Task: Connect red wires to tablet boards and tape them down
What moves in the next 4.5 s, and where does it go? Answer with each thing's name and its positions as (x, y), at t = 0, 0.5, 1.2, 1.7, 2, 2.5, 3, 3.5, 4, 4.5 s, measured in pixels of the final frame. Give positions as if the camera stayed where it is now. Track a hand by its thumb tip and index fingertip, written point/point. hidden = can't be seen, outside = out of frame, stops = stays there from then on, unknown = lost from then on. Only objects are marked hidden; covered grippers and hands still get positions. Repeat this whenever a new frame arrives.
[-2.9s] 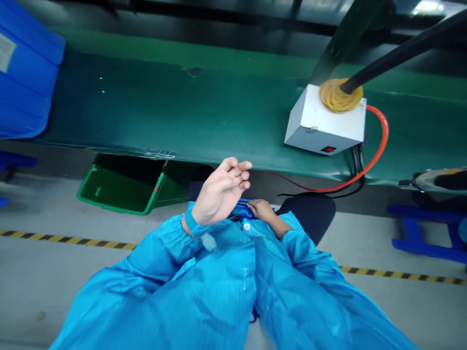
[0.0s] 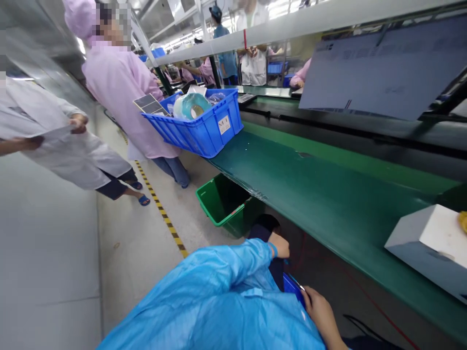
left hand: (291, 252)/(290, 244) (303, 291)/(301, 286) (301, 292)/(298, 290) (301, 294)/(298, 291) (301, 293)/(297, 290) (300, 291)/(297, 289) (301, 291)/(298, 289) (301, 292)/(298, 290) stops

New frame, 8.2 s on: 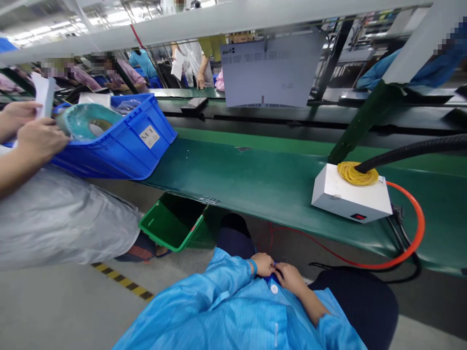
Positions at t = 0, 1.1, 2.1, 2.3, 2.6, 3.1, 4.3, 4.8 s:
right hand: (275, 271)/(273, 275) (276, 271)/(273, 272) (281, 270)/(279, 263) stops

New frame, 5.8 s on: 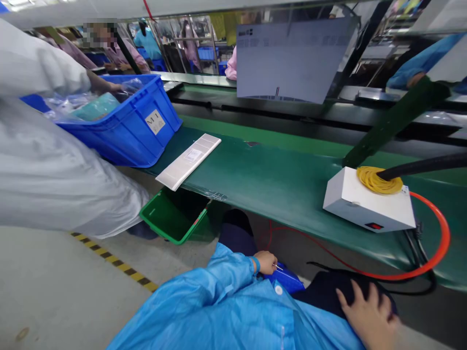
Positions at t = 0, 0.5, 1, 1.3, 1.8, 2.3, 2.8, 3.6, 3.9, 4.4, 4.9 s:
left hand: (275, 271)/(276, 269) (275, 272)/(277, 270) (273, 265)/(275, 265) (273, 266)/(275, 266) (274, 263)/(274, 265) (274, 262)/(274, 263) (274, 263)/(274, 264) (274, 263)/(275, 264) (275, 263)/(275, 264) (276, 258)/(275, 262) (277, 259)/(276, 262)

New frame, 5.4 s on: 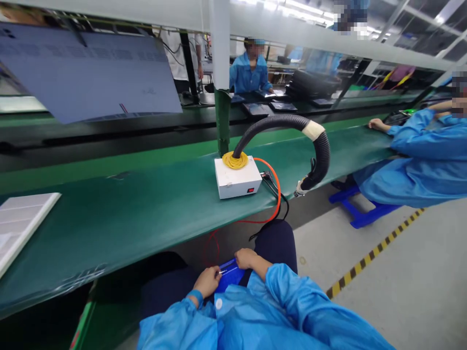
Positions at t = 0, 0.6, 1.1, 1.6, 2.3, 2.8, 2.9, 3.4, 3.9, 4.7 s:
left hand: (219, 276)/(221, 276) (218, 276)/(220, 277) (219, 277)/(221, 278) (222, 286)/(224, 282) (222, 285)/(223, 281) (223, 284)/(225, 283) (223, 285)/(225, 284) (225, 284)/(224, 285) (224, 288)/(222, 291) (223, 289)/(222, 292)
right hand: (239, 264)/(238, 262) (238, 265)/(237, 263) (239, 264)/(237, 264) (239, 265)/(240, 270) (237, 265)/(237, 270) (226, 281)/(224, 280) (225, 281)/(224, 281) (225, 279)/(227, 284) (224, 284)/(225, 287) (223, 287)/(224, 288)

